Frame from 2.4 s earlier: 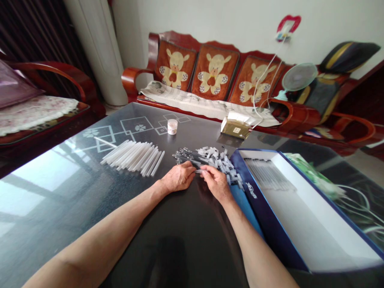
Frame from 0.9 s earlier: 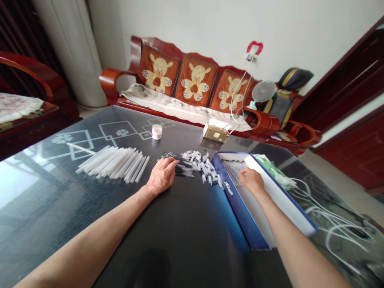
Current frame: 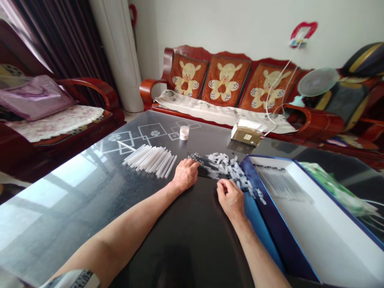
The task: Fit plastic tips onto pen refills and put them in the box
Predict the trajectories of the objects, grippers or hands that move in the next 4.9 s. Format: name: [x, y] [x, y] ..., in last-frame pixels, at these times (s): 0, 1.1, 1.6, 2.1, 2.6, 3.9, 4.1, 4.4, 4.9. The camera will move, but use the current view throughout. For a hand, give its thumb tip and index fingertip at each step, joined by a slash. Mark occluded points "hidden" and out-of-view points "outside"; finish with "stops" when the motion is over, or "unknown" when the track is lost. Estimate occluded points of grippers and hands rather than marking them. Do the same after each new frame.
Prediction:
translucent pen barrel: [171, 166] [181, 181] [193, 180] [197, 169] [194, 164] [202, 177] [204, 178] [207, 176] [197, 176]
black pen refill: hidden hidden [204, 177] [207, 176] [212, 171] [217, 177] hidden hidden hidden
left hand: [195, 168]/[199, 164] [181, 174]/[188, 177] [188, 177]/[191, 177] [199, 172]/[202, 169] [194, 166]/[201, 161] [208, 182]/[214, 177] [208, 182]/[214, 176] [206, 179]/[213, 172] [205, 177]/[211, 171]
right hand: [219, 184]/[217, 185] [222, 184]/[218, 184] [217, 185]/[210, 180] [216, 184]/[214, 186] [224, 182]/[219, 177] [222, 180]/[220, 176] [220, 183]/[216, 173] [224, 183]/[219, 173] [243, 184]/[238, 177]

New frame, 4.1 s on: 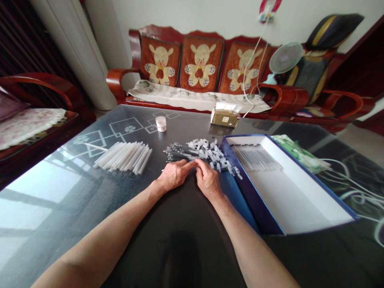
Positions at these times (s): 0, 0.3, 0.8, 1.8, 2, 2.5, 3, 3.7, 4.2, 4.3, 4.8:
small plastic pen tip: hidden hidden [219, 160] [199, 159] [193, 161] [192, 162] [191, 162] [190, 163] hidden hidden hidden
left hand: [189, 169]/[195, 162] [186, 166]/[193, 159] [185, 165]/[191, 158] [187, 164]/[190, 157] [187, 164]/[189, 160] [188, 166]/[190, 162] [188, 167]/[191, 164] [189, 167]/[189, 165] [189, 168]/[190, 166] [189, 168]/[190, 166] [186, 160]/[185, 160]
right hand: [200, 168]/[194, 159] [203, 167]/[198, 158] [222, 164]/[217, 159] [200, 160]/[201, 158] [194, 162]/[194, 160] [193, 163]/[193, 161] [191, 164]/[191, 162] [192, 164]/[191, 166] [192, 163]/[191, 167] [193, 161]/[191, 169] [195, 159]/[194, 163]

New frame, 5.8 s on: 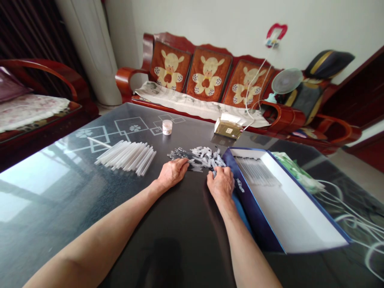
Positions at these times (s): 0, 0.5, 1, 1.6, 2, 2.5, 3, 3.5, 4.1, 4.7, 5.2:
translucent pen barrel: [185, 163] [187, 166] [191, 168] [191, 169] [192, 170] [193, 170] [194, 169] [259, 167] hidden hidden hidden
translucent pen barrel: [149, 163] [149, 163] [149, 163] [149, 163] [149, 163] [149, 163] [149, 163] [149, 163] [149, 163] [149, 163] [161, 170]
translucent pen cap: [214, 171] [211, 166] [200, 168] [197, 169] [196, 171] [196, 171] hidden hidden hidden hidden hidden
left hand: [187, 165]/[189, 161] [190, 168]/[191, 164] [192, 171]/[194, 167] [191, 173]/[193, 171] [191, 173]/[190, 174] [190, 173]/[190, 173] [191, 171]/[194, 167] [183, 163]/[189, 152] [183, 164]/[187, 161] [175, 161]/[174, 151] [163, 157]/[166, 158]
right hand: [211, 172]/[214, 170] [209, 169]/[210, 167] [204, 166]/[206, 165] [200, 168]/[203, 166] [199, 169]/[203, 169] [198, 169]/[202, 169] [198, 173]/[195, 171] [263, 173]/[263, 172] [247, 167]/[245, 166] [200, 181]/[196, 179] [200, 180]/[196, 180]

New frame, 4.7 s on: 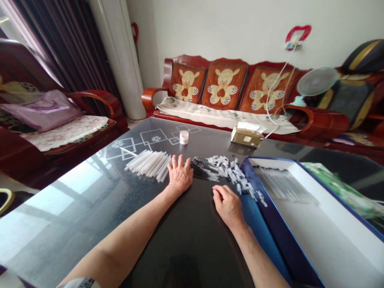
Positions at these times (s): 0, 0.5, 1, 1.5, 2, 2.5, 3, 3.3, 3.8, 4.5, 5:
translucent pen barrel: [166, 172] [178, 177] [180, 180] [190, 186] [191, 178] [187, 169] [187, 170] [188, 170] [193, 174] [201, 177] [191, 179]
black pen refill: hidden hidden [200, 176] [200, 180] [204, 183] [210, 174] [210, 175] [210, 174] [212, 178] hidden hidden
left hand: [192, 170]/[190, 159] [180, 165]/[183, 166] [179, 180]/[182, 182] [188, 185]/[189, 186] [189, 180]/[193, 180] [196, 173]/[199, 170] [196, 172]/[200, 169] [196, 172]/[199, 170] [202, 180]/[207, 176] [205, 182]/[213, 175] [208, 182]/[205, 181]
right hand: [216, 190]/[212, 189] [216, 190]/[212, 189] [211, 189]/[207, 181] [211, 189]/[207, 182] [213, 187]/[211, 188] [227, 181]/[220, 177] [225, 182]/[218, 179] [226, 182]/[220, 179] [222, 183]/[216, 181] [224, 182]/[219, 175] [233, 184]/[232, 179]

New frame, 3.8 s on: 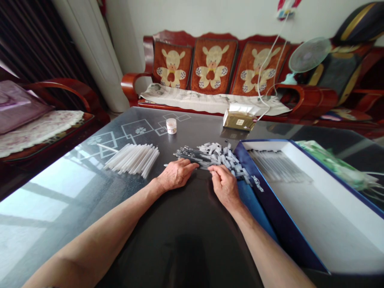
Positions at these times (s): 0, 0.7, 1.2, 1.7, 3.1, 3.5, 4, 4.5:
translucent pen barrel: [182, 166] [191, 169] [180, 172] [182, 172] [187, 173] stops
small plastic pen tip: hidden hidden hidden [224, 170] [203, 174] [202, 175] [203, 173] hidden
left hand: [193, 171]/[198, 166] [196, 173]/[204, 165] [199, 172]/[197, 171] [200, 174]/[197, 174] [200, 177]/[202, 175] stops
right hand: [215, 172]/[209, 170] [217, 171]/[211, 164] [227, 171]/[226, 166] [227, 175]/[224, 170] [207, 176]/[203, 175] [205, 178]/[202, 176] [206, 173]/[204, 177] [207, 173]/[204, 177]

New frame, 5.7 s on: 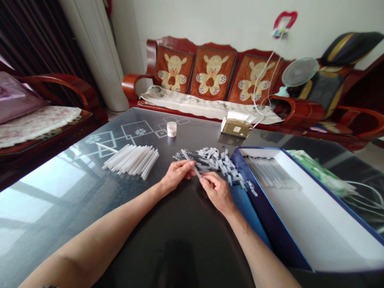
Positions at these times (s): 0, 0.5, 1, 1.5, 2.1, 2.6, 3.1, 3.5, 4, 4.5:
translucent pen barrel: [193, 166] [191, 161] [191, 167] [196, 169] [199, 173] [198, 174] [196, 177] [197, 178] [201, 174] [276, 170]
translucent pen cap: hidden hidden [226, 175] [213, 168] [209, 174] [204, 174] [200, 177] [200, 178] hidden hidden
left hand: [195, 162]/[196, 168] [192, 165]/[195, 162] [194, 171]/[197, 167] [197, 175]/[201, 168] [198, 178]/[202, 172] [198, 178]/[198, 177] [197, 179]/[191, 182] [197, 180]/[191, 181] [196, 178]/[199, 173] [190, 168]/[197, 159]
right hand: [203, 179]/[200, 181] [223, 174]/[217, 169] [226, 178]/[224, 177] [217, 172]/[213, 168] [213, 172]/[215, 170] [206, 175]/[207, 172] [204, 178]/[202, 175] [203, 179]/[201, 175] [204, 178]/[200, 177] [282, 176]/[280, 176]

